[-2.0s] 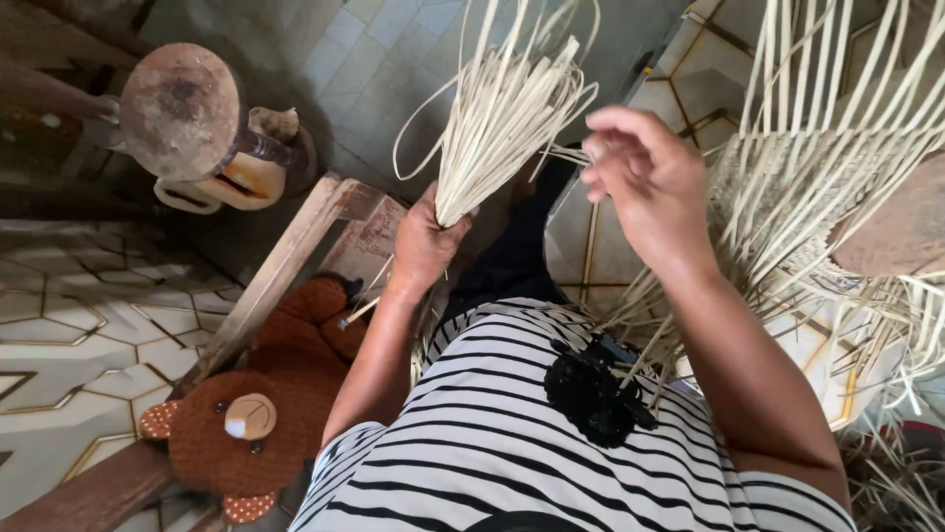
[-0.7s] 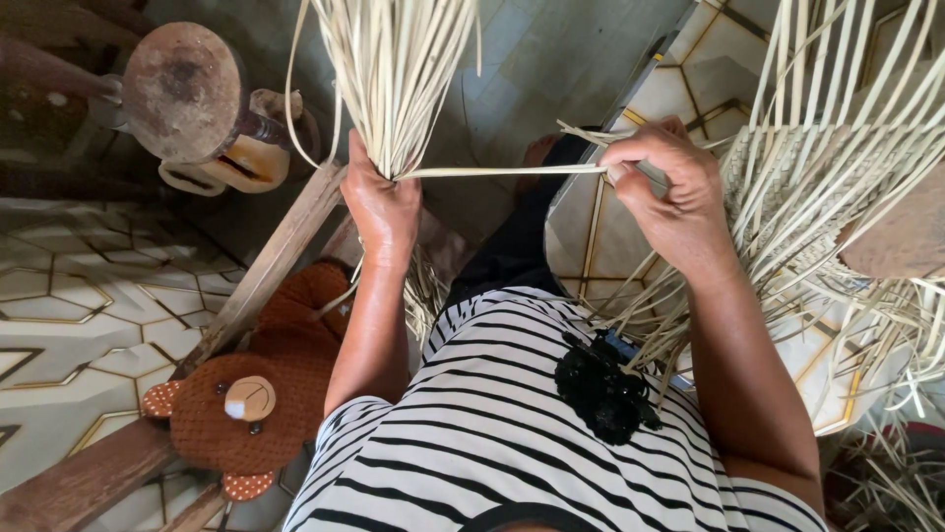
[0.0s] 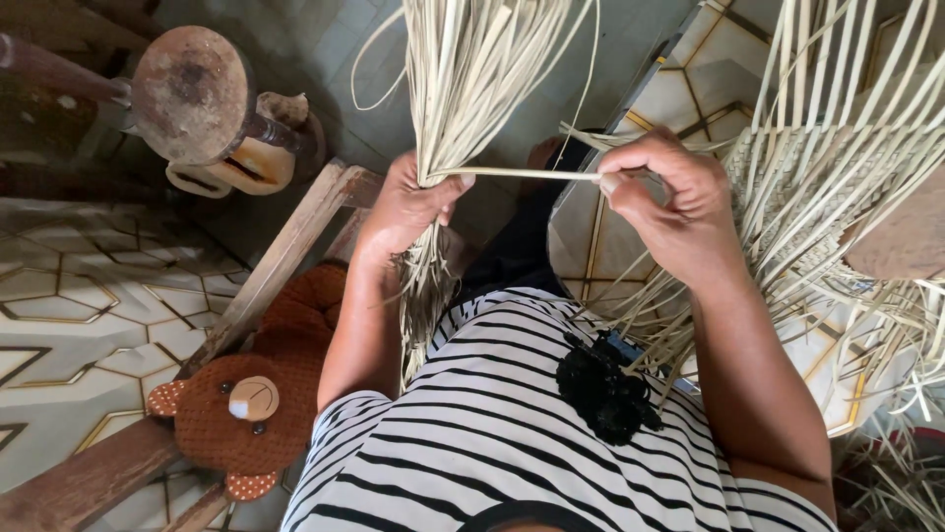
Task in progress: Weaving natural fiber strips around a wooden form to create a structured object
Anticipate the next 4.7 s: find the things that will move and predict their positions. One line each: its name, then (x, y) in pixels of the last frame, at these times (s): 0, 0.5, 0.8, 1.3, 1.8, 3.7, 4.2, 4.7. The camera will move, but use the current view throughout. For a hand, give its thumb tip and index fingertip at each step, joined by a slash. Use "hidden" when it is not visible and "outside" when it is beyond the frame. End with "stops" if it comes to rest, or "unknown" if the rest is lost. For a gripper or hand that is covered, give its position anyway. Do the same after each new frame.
bundle of pale fiber strips: (447, 133) (476, 147) (469, 141) (472, 141) (481, 149) (365, 140) (403, 220) (514, 304)
single long pale fiber strip: (532, 174) (554, 144) (551, 152) (553, 154) (567, 161) hidden hidden outside
left hand: (471, 184)/(457, 186) (489, 197)/(472, 201) (485, 196)/(468, 201) (484, 202)/(473, 204) (487, 210)/(475, 212) (348, 175)/(341, 175) (411, 262)/(405, 278) (514, 233)/(501, 234)
right hand: (604, 181)/(596, 178) (601, 62)/(601, 67) (625, 56)/(609, 60) (608, 64)/(597, 53) (618, 61)/(619, 48) unknown

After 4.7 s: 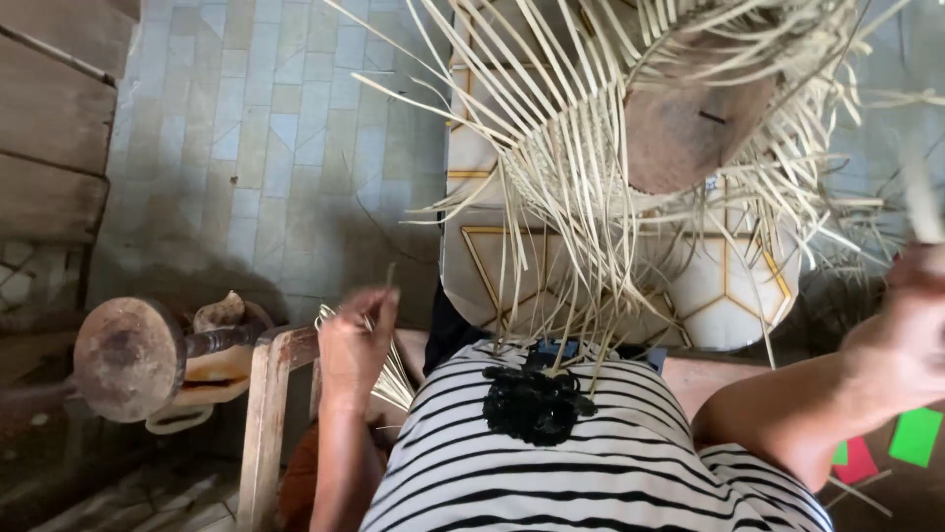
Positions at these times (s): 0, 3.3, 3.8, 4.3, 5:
single long pale fiber strip: (918, 199) (390, 17) (651, 125) (464, 48) (570, 125)
left hand: (399, 309)/(393, 316) (151, 93)/(141, 49) (643, 135)/(668, 138) (209, 216)/(226, 139) (447, 235)/(450, 228)

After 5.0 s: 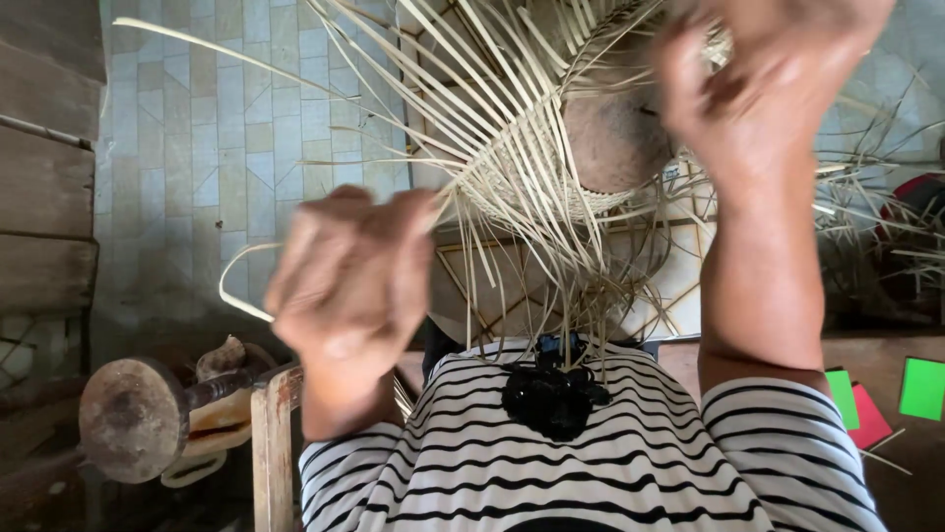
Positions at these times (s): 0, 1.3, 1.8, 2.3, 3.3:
single long pale fiber strip: (509, 133) (517, 147) (464, 180) (460, 204) (357, 280)
left hand: (395, 259)/(404, 250) (458, 173)/(455, 163) (422, 166)/(440, 171) (470, 228)/(458, 199) (252, 247)/(275, 250)
right hand: (694, 10)/(716, 41) (623, 88)/(580, 65) (489, 162)/(492, 183) (481, 190)/(468, 181) outside

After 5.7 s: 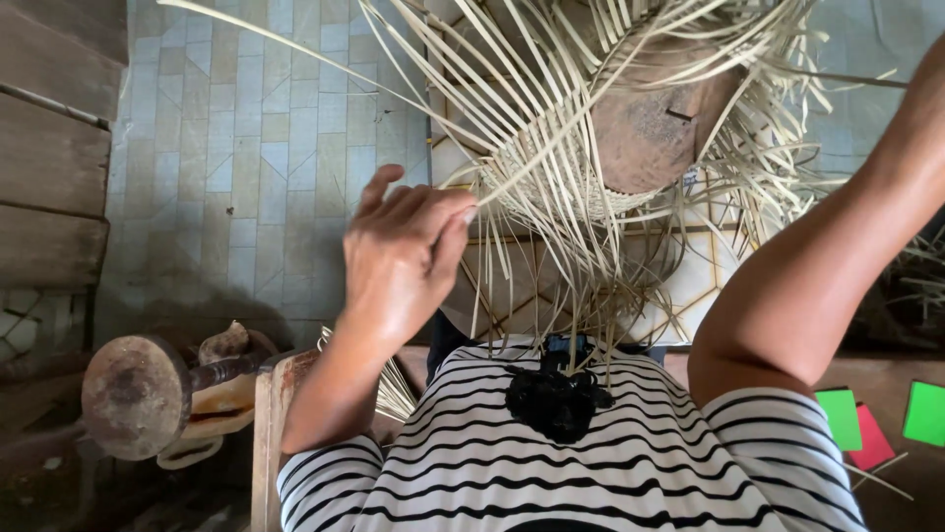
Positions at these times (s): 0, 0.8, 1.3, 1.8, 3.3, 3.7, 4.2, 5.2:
single long pale fiber strip: (569, 126) (522, 116) (533, 171) (498, 230) (487, 173) (503, 149) (506, 155) (482, 161)
woven fiber piece on wooden form: (613, 136) (613, 136) (613, 136) (613, 136) (613, 136) (613, 136) (613, 136) (587, 151)
left hand: (460, 200)/(469, 207) (387, 228)/(390, 222) (409, 235)/(411, 229) (461, 240)/(467, 231) (366, 167)/(415, 165) (415, 158)/(449, 143) (460, 194)/(461, 195) (446, 180)/(460, 181)

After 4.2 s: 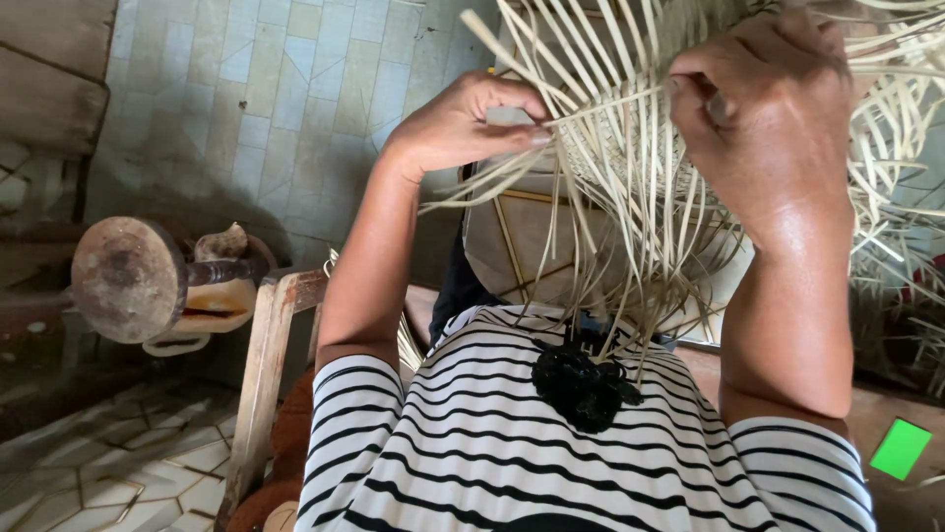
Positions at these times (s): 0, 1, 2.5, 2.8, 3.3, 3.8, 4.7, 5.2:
single long pale fiber strip: (613, 103) (580, 105) (576, 102) (581, 102) (643, 66) (668, 71) (679, 71) hidden
woven fiber piece on wooden form: (701, 118) (675, 123) (683, 121) (694, 119) (718, 110) (730, 109) (739, 101) (741, 104)
left hand: (545, 139)/(545, 140) (530, 118)/(545, 123) (545, 108)/(555, 113) (550, 117)/(562, 120) (559, 115)/(566, 106) (567, 106)/(572, 105) (567, 116)/(566, 101) (559, 135)/(559, 108)
right hand: (692, 67)/(678, 81) (610, 79)/(613, 88) (615, 78)/(612, 94) (609, 80)/(613, 87) (547, 151)/(554, 128) (562, 157)/(533, 130) (680, 167)/(677, 125) (562, 119)/(564, 115)

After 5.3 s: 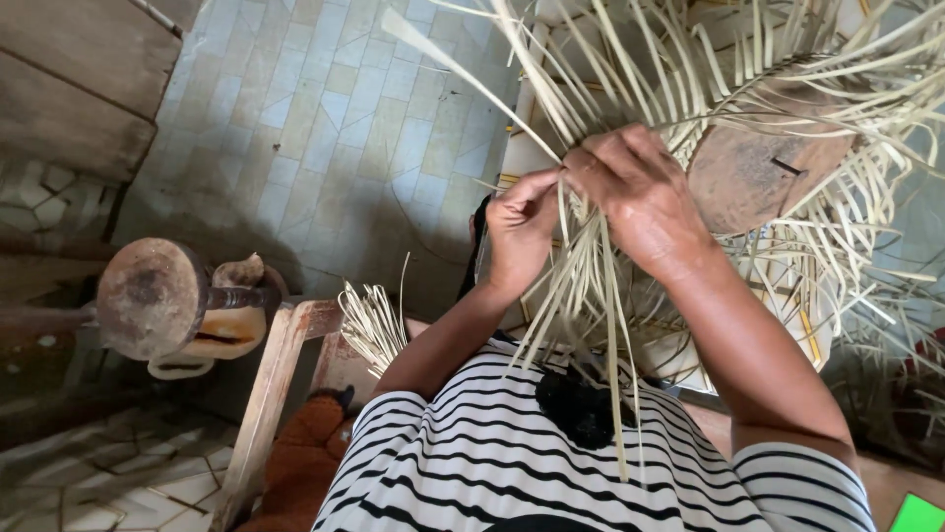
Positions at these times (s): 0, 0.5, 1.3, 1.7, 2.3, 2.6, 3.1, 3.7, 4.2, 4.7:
left hand: (569, 186)/(571, 167) (570, 177)/(576, 166) (571, 168)/(571, 152) (577, 172)/(584, 164) (578, 161)/(579, 148) (586, 161)/(589, 160) (581, 178)/(573, 147) (591, 168)/(594, 158) (600, 155)/(606, 148) (578, 163)/(576, 156)
right hand: (572, 170)/(572, 167) (580, 193)/(577, 196) (578, 174)/(579, 179) (584, 170)/(580, 171) (591, 171)/(591, 170) (600, 194)/(592, 183) (579, 139)/(588, 117) (585, 137)/(589, 143) (611, 205)/(604, 190) (601, 122)/(596, 94)

